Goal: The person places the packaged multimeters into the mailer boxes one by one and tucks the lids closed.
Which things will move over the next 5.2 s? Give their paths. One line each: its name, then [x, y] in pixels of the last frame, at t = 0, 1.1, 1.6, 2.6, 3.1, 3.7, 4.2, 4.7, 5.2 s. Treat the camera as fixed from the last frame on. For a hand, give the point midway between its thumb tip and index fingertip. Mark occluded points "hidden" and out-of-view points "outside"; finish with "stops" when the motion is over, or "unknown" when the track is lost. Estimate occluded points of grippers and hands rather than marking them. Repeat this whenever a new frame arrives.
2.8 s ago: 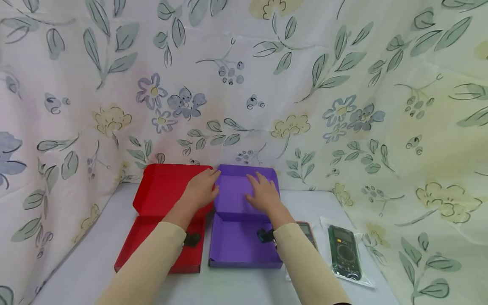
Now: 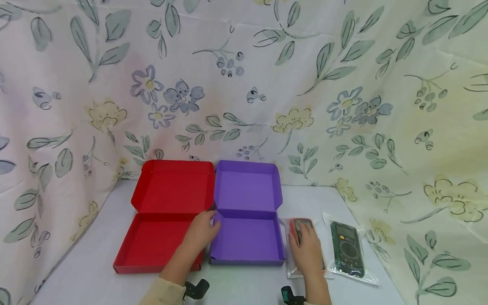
orange multimeter in plastic bag: [305, 244] [306, 244] [306, 244] [305, 244] [305, 240] [295, 237] [282, 235] [270, 232] [258, 231]
left hand: [216, 219] [214, 232] stops
right hand: [295, 229] [306, 242] [307, 242] [308, 241] [309, 236] [300, 233] [286, 229] [274, 229] [263, 230]

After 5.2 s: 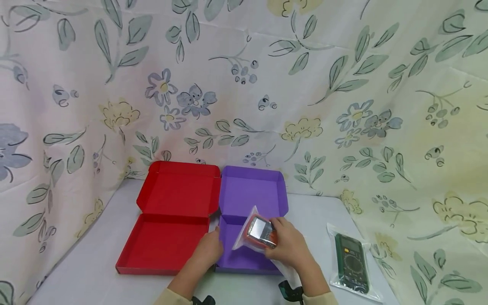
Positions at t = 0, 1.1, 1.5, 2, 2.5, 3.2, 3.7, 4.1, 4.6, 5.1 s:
orange multimeter in plastic bag: [271, 238] [253, 236] [251, 237] [250, 239] stops
right hand: [268, 237] [251, 236] [249, 237] [247, 239] [245, 239] [243, 241] stops

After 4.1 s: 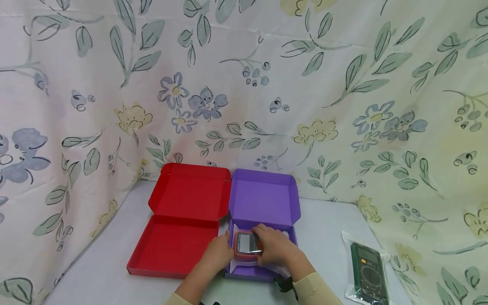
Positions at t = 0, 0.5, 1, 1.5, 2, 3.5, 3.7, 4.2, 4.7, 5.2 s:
left hand: [229, 241] [229, 241] [229, 241] [229, 241] [229, 241] [231, 193] [232, 192] [232, 195] stops
right hand: [254, 248] [253, 248] [253, 249] [253, 249] [252, 250] [300, 205] [301, 205] [295, 208] stops

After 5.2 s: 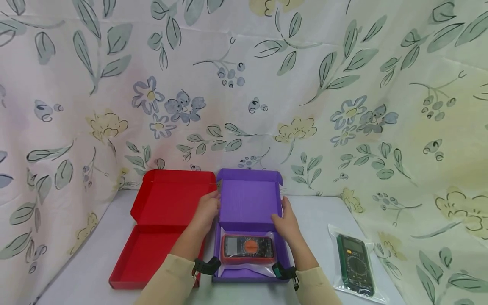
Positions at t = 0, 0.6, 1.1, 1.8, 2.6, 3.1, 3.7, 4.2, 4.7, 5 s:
purple mailer box: [249, 225] [250, 224] [251, 225] [252, 229] [253, 237] [252, 243] [252, 250] [252, 250] [251, 253] [251, 254]
left hand: [216, 200] [216, 201] [216, 202] [211, 210] [206, 220] [206, 226] [213, 236] [216, 241] [216, 248] [217, 250]
right hand: [280, 207] [281, 210] [286, 213] [295, 219] [300, 228] [304, 233] [296, 242] [294, 246] [292, 252] [290, 255]

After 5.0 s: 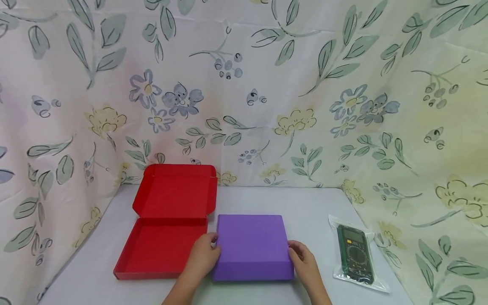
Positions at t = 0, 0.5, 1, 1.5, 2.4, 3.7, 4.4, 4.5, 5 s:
left hand: [217, 242] [217, 247] [216, 262] [216, 265] [216, 271] [216, 264] [221, 269] [221, 269] [225, 268]
right hand: [289, 246] [290, 248] [291, 261] [291, 261] [290, 269] [291, 259] [286, 266] stops

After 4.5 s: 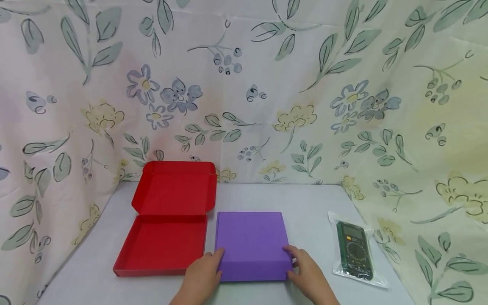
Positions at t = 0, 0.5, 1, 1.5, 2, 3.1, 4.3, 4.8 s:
purple mailer box: [252, 246] [252, 245] [252, 244] [252, 242] [251, 239] [260, 234] [279, 216] [286, 209]
left hand: [221, 267] [225, 265] [226, 266] [227, 268] [225, 266] [234, 257] [257, 234] [264, 223]
right hand: [286, 263] [284, 263] [282, 265] [282, 264] [283, 262] [280, 253] [304, 232] [309, 223]

